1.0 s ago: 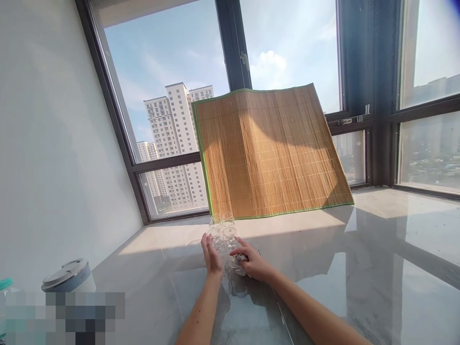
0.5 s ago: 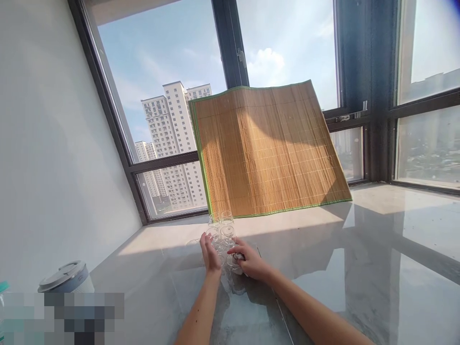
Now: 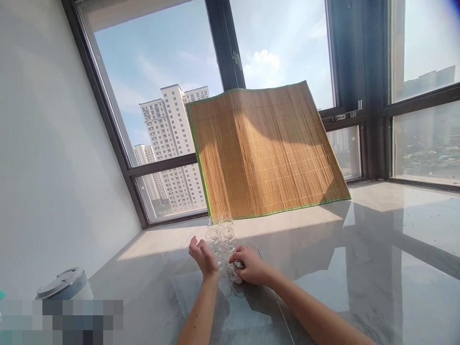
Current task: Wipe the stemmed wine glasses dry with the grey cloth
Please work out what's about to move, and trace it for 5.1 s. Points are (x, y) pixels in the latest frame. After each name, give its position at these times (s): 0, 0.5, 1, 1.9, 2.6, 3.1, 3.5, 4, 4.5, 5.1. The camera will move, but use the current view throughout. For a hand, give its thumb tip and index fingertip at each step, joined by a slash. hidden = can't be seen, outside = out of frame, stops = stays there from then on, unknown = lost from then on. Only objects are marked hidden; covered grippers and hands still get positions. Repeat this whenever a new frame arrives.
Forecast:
grey cloth: (238, 265) (234, 276) (237, 270) (259, 245) (260, 239) (263, 244) (265, 240) (269, 240) (262, 241) (262, 240)
stemmed wine glass: (227, 253) (227, 253) (227, 253) (228, 251) (249, 242) (252, 235) stops
left hand: (200, 241)/(196, 237) (215, 244)/(206, 238) (213, 246)/(206, 240) (233, 249)/(219, 241) (249, 251)/(249, 244) (256, 244)/(258, 245) (260, 243)/(262, 244) (253, 240)/(253, 239) (248, 245)/(252, 247) (248, 244)/(251, 243)
right hand: (241, 273)/(229, 265) (241, 283)/(230, 274) (244, 276)/(233, 267) (261, 256)/(258, 250) (259, 248)/(259, 237) (263, 246)/(262, 232) (266, 244)/(266, 224) (266, 245)/(267, 224) (268, 246)/(257, 229) (266, 245)/(257, 226)

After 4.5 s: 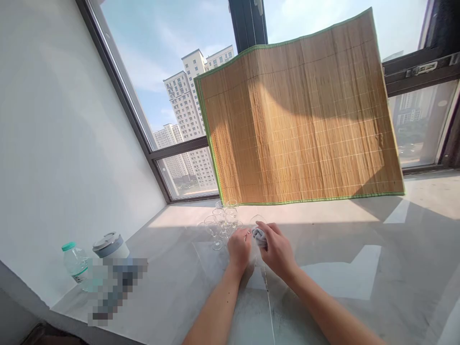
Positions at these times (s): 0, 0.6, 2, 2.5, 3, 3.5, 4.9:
grey cloth: (259, 236) (260, 235) (259, 234) (261, 233) (272, 224) (269, 231) (291, 223)
stemmed wine glass: (255, 226) (256, 226) (260, 223) (259, 221) (258, 226) (255, 222) (292, 214)
left hand: (248, 235)/(253, 237) (249, 234)/(253, 233) (251, 235)/(255, 237) (251, 235)/(256, 236) (254, 237)/(260, 235) (257, 232)/(258, 238) (241, 231)/(236, 229)
right hand: (265, 241)/(255, 223) (265, 239)/(257, 220) (263, 240)/(255, 221) (264, 240)/(256, 222) (274, 230)/(271, 213) (265, 235)/(270, 221) (289, 227)/(298, 213)

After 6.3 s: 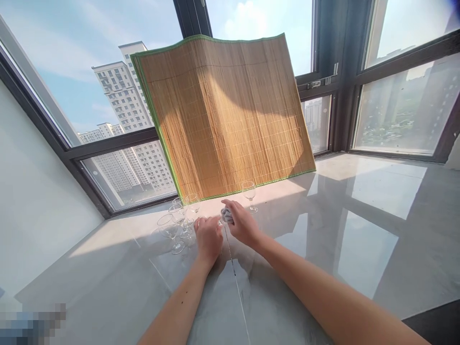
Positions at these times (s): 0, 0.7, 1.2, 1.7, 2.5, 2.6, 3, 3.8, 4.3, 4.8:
grey cloth: (227, 215) (239, 214) (240, 205) (234, 214) (235, 211) (230, 217) (226, 237) hidden hidden hidden
stemmed wine glass: (213, 217) (228, 220) (224, 216) (220, 212) (222, 208) (220, 207) (222, 207) (249, 201) (253, 199) (253, 198)
stemmed wine glass: (168, 227) (168, 227) (168, 227) (168, 227) (168, 227) (168, 227) (167, 225) (192, 217) (200, 216) (204, 217)
left hand: (217, 225)/(221, 220) (215, 227)/(220, 218) (218, 225)/(221, 223) (231, 222)/(230, 223) (221, 229)/(226, 224) (207, 224)/(213, 217) (172, 222)/(152, 224) (200, 223)/(190, 220) (206, 224)/(196, 218) (208, 225)/(199, 217)
right hand: (232, 219)/(221, 203) (237, 217)/(237, 204) (238, 203)/(243, 193) (234, 216)/(235, 203) (232, 215)/(235, 196) (227, 220)/(226, 202) (226, 240)/(213, 223) (242, 233)/(239, 218) (247, 230)/(245, 217) (246, 225)/(245, 213)

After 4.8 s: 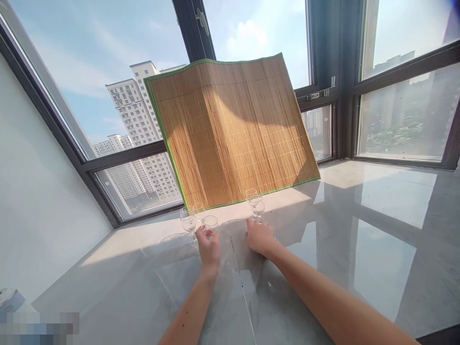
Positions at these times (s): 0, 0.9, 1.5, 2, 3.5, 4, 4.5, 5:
grey cloth: hidden (230, 233) (241, 222) (237, 227) (234, 231) stops
stemmed wine glass: (210, 226) (222, 223) (229, 229) stops
left hand: (215, 234)/(206, 227) (221, 237)/(215, 220) (225, 239)/(227, 231) (223, 240)/(225, 232) (221, 244)/(224, 238) stops
right hand: (252, 235)/(250, 222) (235, 238)/(226, 219) (245, 227)/(240, 210) (238, 229)/(237, 213) (238, 236)/(234, 220) stops

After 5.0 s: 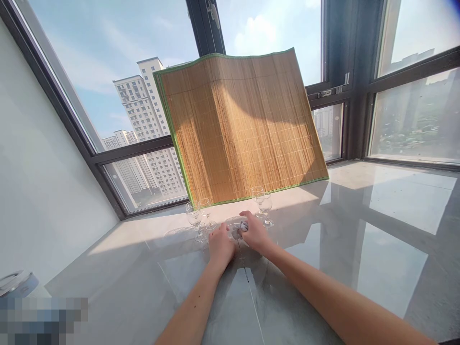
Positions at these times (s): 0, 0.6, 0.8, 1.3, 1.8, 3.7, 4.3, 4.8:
grey cloth: (241, 227) (242, 227) (242, 228) (243, 220) (243, 223) (233, 235) stops
stemmed wine glass: (235, 228) (235, 228) (235, 229) (229, 223) (220, 218) hidden (262, 216) (266, 215)
left hand: (228, 239)/(229, 232) (228, 239)/(230, 233) (228, 239)/(230, 233) (229, 231)/(232, 229) (235, 223)/(229, 222) unknown
right hand: (244, 231)/(240, 216) (243, 233)/(239, 217) (243, 232)/(240, 217) (239, 223)/(239, 211) (244, 224)/(243, 211) (232, 239)/(226, 223) (231, 239)/(226, 225) (229, 242)/(223, 227)

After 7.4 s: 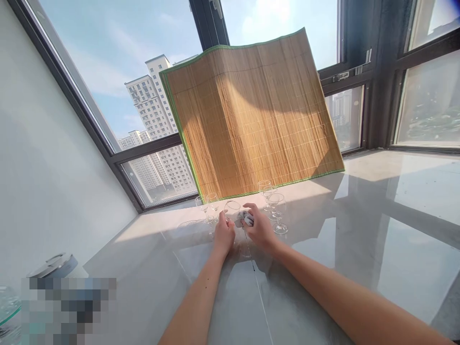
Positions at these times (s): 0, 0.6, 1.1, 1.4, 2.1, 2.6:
grey cloth: (246, 218) (251, 221) (241, 227) (242, 226) (243, 224) (246, 217)
stemmed wine glass: (231, 211) (222, 216) (229, 216) (232, 217) (235, 217) (232, 224)
left hand: (230, 222)/(229, 212) (226, 229)/(225, 219) (231, 229)/(230, 220) (232, 229)/(232, 219) (234, 231)/(236, 221) (233, 233)/(240, 233)
right hand: (245, 222)/(244, 208) (248, 222)/(247, 211) (239, 229)/(238, 217) (240, 227)/(240, 214) (242, 227)/(238, 210) (245, 219)/(245, 207)

